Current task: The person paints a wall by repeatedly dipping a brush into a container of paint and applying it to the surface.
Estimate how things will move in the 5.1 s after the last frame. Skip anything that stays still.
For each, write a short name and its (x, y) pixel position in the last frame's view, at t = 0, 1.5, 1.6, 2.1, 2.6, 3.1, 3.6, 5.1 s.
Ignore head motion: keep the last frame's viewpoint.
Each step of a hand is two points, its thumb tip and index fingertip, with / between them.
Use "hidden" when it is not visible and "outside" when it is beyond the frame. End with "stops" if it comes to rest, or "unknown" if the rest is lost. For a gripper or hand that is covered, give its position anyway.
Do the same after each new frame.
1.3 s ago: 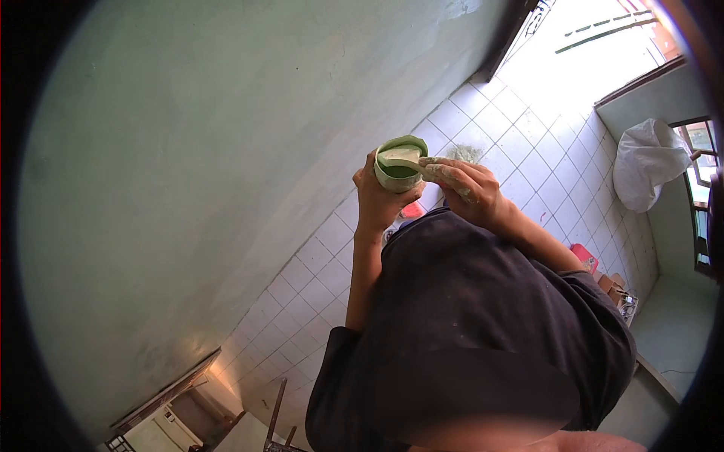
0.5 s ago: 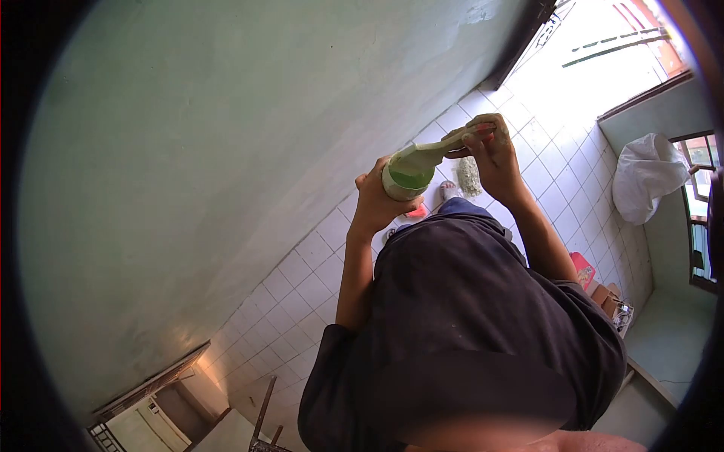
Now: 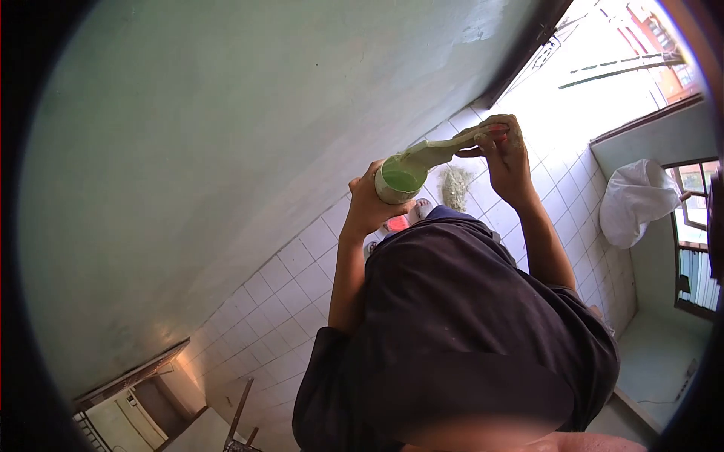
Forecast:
white cup of green paint: (399, 180) (369, 167) (367, 170) (371, 174) (365, 188) (364, 188) (374, 186) (380, 181)
paint-covered paintbrush: (450, 147) (369, 106) (376, 96) (363, 100) (381, 88) (410, 67) (365, 93) (410, 44)
left hand: (412, 204)/(395, 165) (394, 172)/(362, 162) (392, 176)/(361, 165) (395, 180)/(364, 167) (392, 188)/(360, 182) (390, 189)/(359, 180) (401, 190)/(369, 180) (405, 186)/(374, 174)
right hand: (480, 136)/(480, 123) (378, 110)/(377, 110) (387, 99)/(387, 100) (376, 103)/(375, 104) (381, 100)/(383, 97) (417, 71)/(415, 69) (366, 101)/(365, 100) (400, 49)/(405, 46)

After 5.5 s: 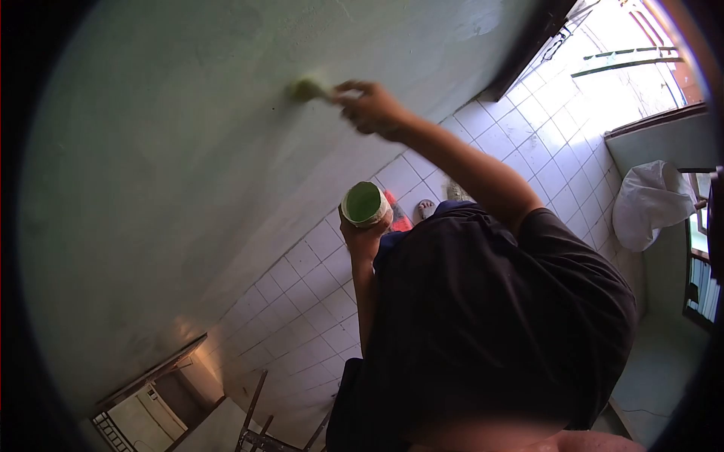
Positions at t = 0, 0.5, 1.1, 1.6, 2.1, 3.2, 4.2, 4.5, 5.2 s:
paint-covered paintbrush: (322, 94) (349, 72) (449, 23) (339, 90) (374, 82) (394, 111) (421, 77) (341, 145) (362, 137)
right hand: (334, 100)/(331, 97) (339, 88)/(342, 80) (443, 29)/(443, 27) (349, 107)/(351, 95) (368, 103)/(373, 96) (403, 118)/(403, 121) (413, 95)/(412, 103) (357, 149)/(358, 152) (376, 140)/(376, 144)

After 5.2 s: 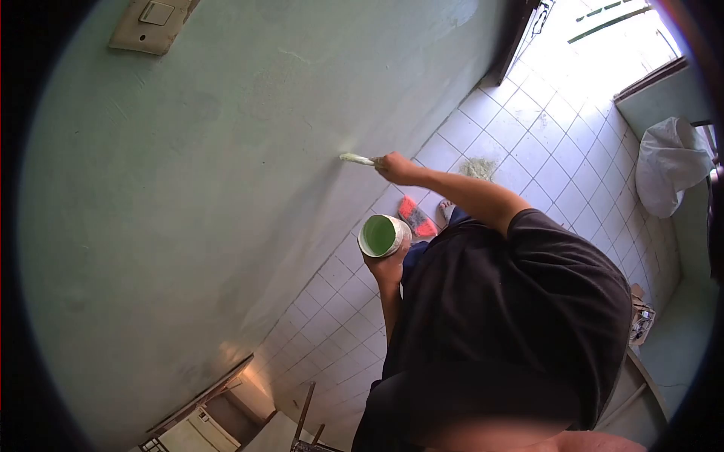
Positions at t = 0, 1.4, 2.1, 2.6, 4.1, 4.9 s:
white cup of green paint: (382, 236) (368, 288) (387, 291) (394, 298) (428, 314) (505, 273)
paint-covered paintbrush: (364, 160) (365, 234) (400, 310) (392, 323) (427, 335) (533, 299)
left hand: (407, 238)/(380, 225) (391, 292)/(362, 280) (406, 298)/(375, 279) (416, 304)/(383, 287) (448, 326)/(424, 296) (525, 288)/(503, 259)
right hand: (378, 161)/(379, 164) (380, 244)/(381, 233) (422, 313)/(418, 299) (413, 324)/(408, 319) (448, 340)/(436, 335) (548, 299)/(544, 305)

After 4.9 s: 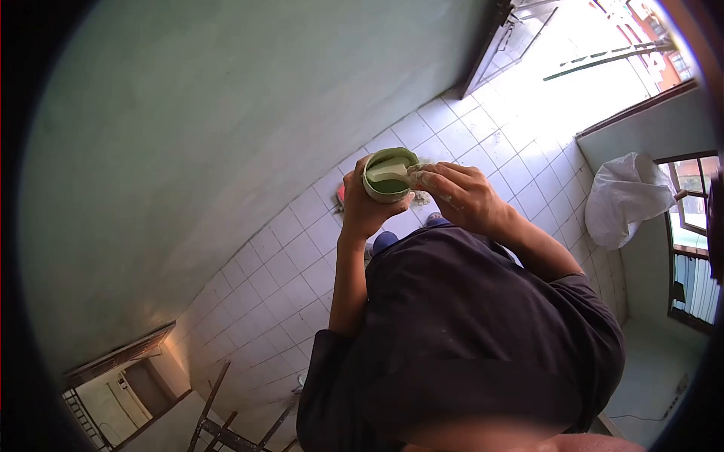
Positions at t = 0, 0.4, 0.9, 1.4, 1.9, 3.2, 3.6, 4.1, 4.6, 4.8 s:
white cup of green paint: (390, 175) (445, 170) (436, 206) (408, 236) (417, 214) (464, 80) (450, 84) (446, 71) (441, 56) (436, 59)
paint-covered paintbrush: (405, 174) (471, 161) (460, 204) (418, 244) (435, 217) (491, 61) (487, 65) (478, 41) (457, 46) (442, 47)
left hand: (414, 198)/(389, 159) (465, 192)/(442, 156) (451, 231)/(433, 191) (428, 257)/(407, 222) (436, 236)/(417, 202) (475, 101)/(459, 68) (462, 102)/(445, 71) (460, 86)/(441, 64) (458, 67)/(438, 50) (453, 69)/(431, 52)
right hand: (428, 187)/(416, 178) (491, 178)/(485, 164) (474, 216)/(473, 208) (428, 255)/(429, 249) (444, 225)/(447, 219) (512, 62)/(508, 58) (502, 67)/(502, 62) (485, 50)/(484, 55) (457, 48)/(456, 49) (439, 54)/(439, 54)

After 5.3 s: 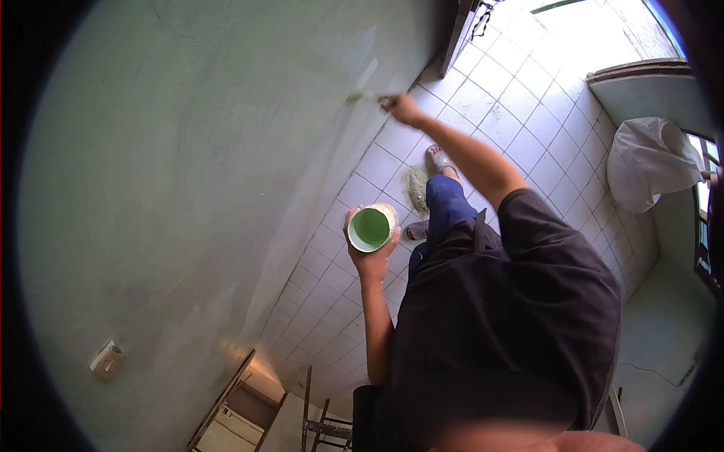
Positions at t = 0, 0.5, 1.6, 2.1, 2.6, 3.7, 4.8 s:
white cup of green paint: (372, 227) (372, 240) (371, 247) (374, 239) (377, 216) (390, 170) (387, 168)
paint-covered paintbrush: (372, 98) (342, 134) (363, 89) (330, 156) (411, 46) (404, 42) (378, 56)
left hand: (397, 232)/(363, 212) (398, 242)/(359, 222) (397, 250)/(358, 230) (401, 243)/(363, 223) (408, 218)/(364, 199) (421, 175)/(381, 151) (417, 172)/(380, 152)
right hand: (380, 108)/(377, 102) (347, 139)/(345, 143) (374, 102)/(368, 92) (343, 157)/(339, 151) (411, 60)/(410, 56) (416, 57)/(408, 47) (389, 71)/(389, 68)

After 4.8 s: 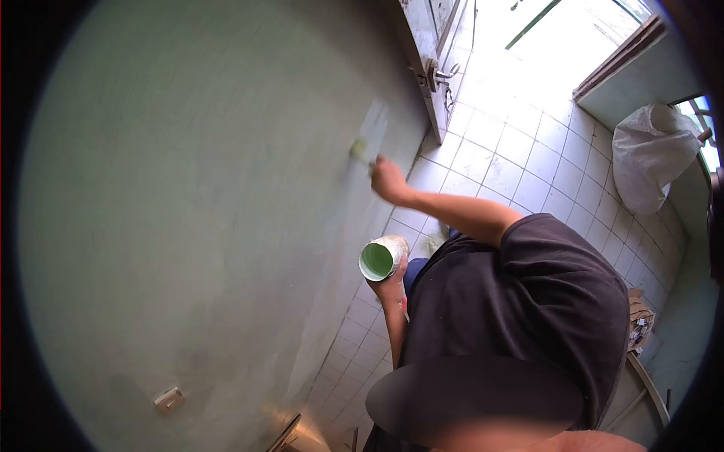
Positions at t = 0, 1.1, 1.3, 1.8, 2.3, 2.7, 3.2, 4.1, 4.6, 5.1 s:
white cup of green paint: (382, 258) (380, 265) (384, 263) (391, 264) (391, 262) (392, 258) (393, 257) (395, 250) (394, 250) (392, 257)
paint-covered paintbrush: (364, 159) (391, 105) (364, 178) (379, 111) (392, 90) (338, 189) (340, 169) (352, 120) (321, 195) (349, 143)
left hand: (406, 258)/(376, 245) (403, 264)/(372, 253) (407, 262)/(379, 250) (412, 262)/(386, 251) (414, 261)/(386, 250) (414, 258)/(389, 246) (417, 258)/(388, 246) (419, 251)/(389, 236) (419, 253)/(387, 238) (417, 256)/(390, 247)
right hand: (375, 171)/(375, 169) (399, 122)/(398, 120) (375, 179)/(373, 175) (383, 126)/(386, 123) (393, 105)/(394, 98) (364, 187)/(356, 177) (355, 181)/(350, 175) (366, 132)/(361, 121) (349, 192)/(340, 183) (358, 163)/(363, 162)

